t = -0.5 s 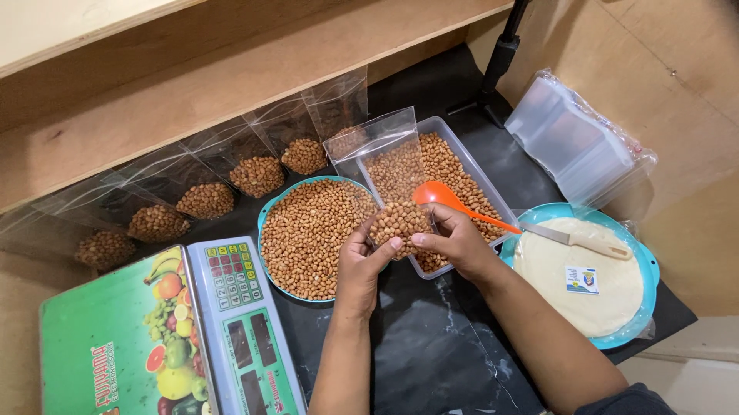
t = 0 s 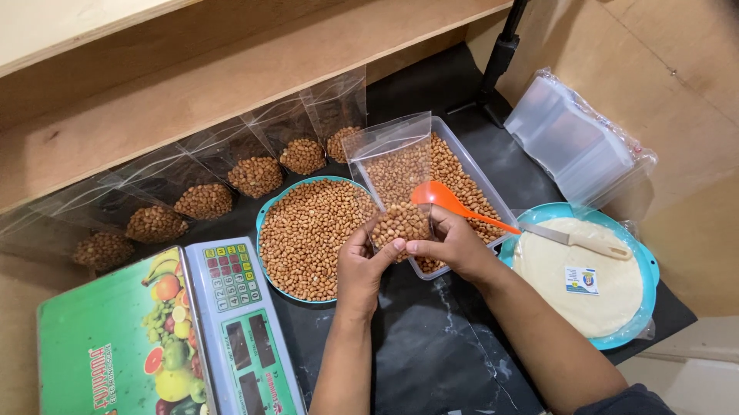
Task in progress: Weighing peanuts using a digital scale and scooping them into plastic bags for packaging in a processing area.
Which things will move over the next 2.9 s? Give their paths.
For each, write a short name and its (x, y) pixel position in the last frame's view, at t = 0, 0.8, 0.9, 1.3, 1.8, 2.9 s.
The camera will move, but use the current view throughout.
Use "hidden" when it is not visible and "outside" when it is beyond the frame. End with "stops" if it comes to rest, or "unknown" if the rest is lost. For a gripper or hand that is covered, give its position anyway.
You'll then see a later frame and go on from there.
clear plastic bag of peanuts: (395, 188) (390, 191) (390, 191) (393, 193) (392, 197) (379, 208)

